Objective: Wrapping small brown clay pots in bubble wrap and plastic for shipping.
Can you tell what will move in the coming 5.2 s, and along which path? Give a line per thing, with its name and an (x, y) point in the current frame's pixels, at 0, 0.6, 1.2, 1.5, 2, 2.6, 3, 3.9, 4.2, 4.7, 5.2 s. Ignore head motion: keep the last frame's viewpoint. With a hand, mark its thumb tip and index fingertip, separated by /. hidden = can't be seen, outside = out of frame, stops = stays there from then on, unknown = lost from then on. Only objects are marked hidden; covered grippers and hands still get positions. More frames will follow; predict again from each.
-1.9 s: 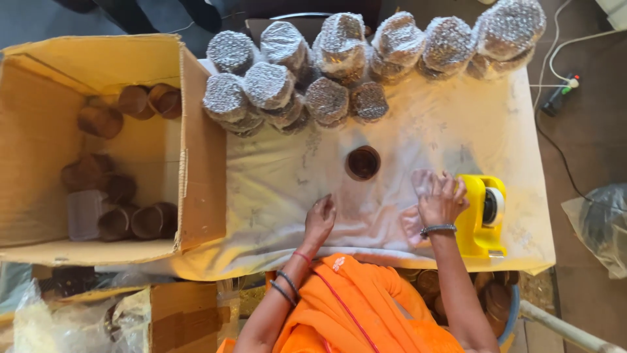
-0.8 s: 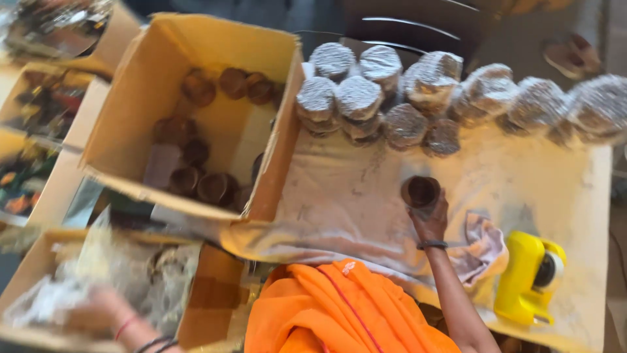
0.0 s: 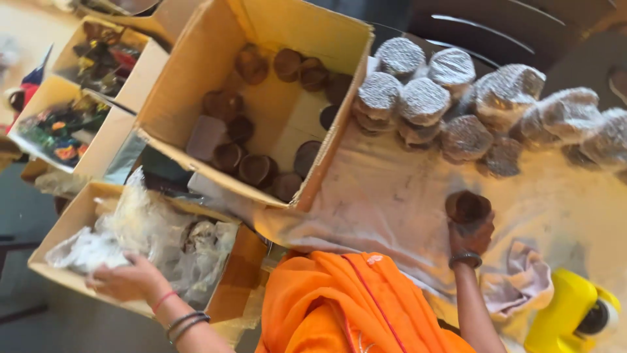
bubble wrap sheet: hidden hidden (207, 306) (299, 276) (384, 176) (409, 193) (408, 198) (491, 204) (474, 200) (460, 215) (451, 206)
crumpled clear plastic sheet: (132, 218) (141, 226) (147, 209) (297, 183) (319, 212) (280, 192) (354, 222) (152, 212) (186, 225) (196, 215) (196, 215)
left hand: (126, 255)/(105, 267) (132, 272)/(129, 276) (162, 254)/(156, 232) (293, 236)/(303, 214) (364, 261)/(341, 203) (256, 213)/(261, 227) (343, 219)/(347, 198) (150, 242)/(133, 220) (223, 241)/(208, 229) (193, 238)/(187, 240) (419, 216)/(418, 197)
right hand: (448, 219)/(496, 209) (451, 221)/(492, 208) (452, 217)/(488, 202) (338, 222)/(350, 184) (395, 189)/(404, 194) (441, 189)/(436, 190) (439, 195)/(435, 196) (540, 214)/(534, 209) (516, 209)/(513, 204) (504, 223)/(502, 219) (495, 233)/(486, 229)

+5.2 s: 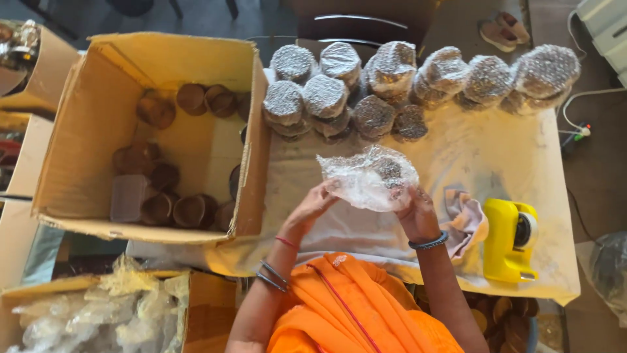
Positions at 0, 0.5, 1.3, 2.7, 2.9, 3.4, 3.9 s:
bubble wrap sheet: (370, 178) (377, 185) (356, 188) (350, 207) (336, 199) (342, 201) (399, 200)
left hand: (344, 198)/(342, 181) (372, 218)/(365, 188) (350, 191)/(354, 199) (338, 191)/(342, 181) (338, 191)/(342, 182) (347, 196)/(346, 191) (371, 183)/(369, 189)
right hand: (413, 188)/(405, 187) (415, 195)/(402, 186) (377, 198)/(387, 177) (390, 230)/(390, 193) (368, 239)/(371, 199) (372, 229)/(372, 218) (444, 186)/(441, 193)

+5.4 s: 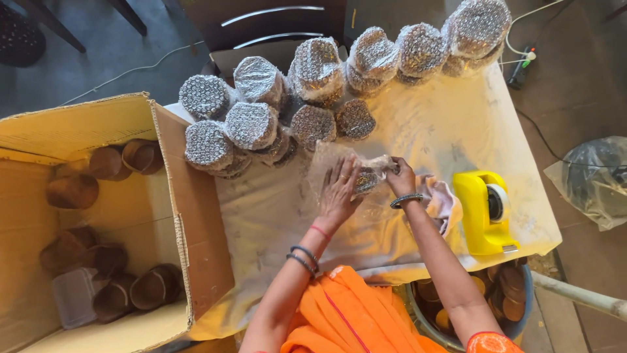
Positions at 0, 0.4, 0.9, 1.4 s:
bubble wrap sheet: (351, 172) (365, 183) (373, 185) (362, 177)
right hand: (384, 167)/(390, 158) (395, 184)/(401, 178) (411, 169)/(410, 169) (389, 183)/(388, 178)

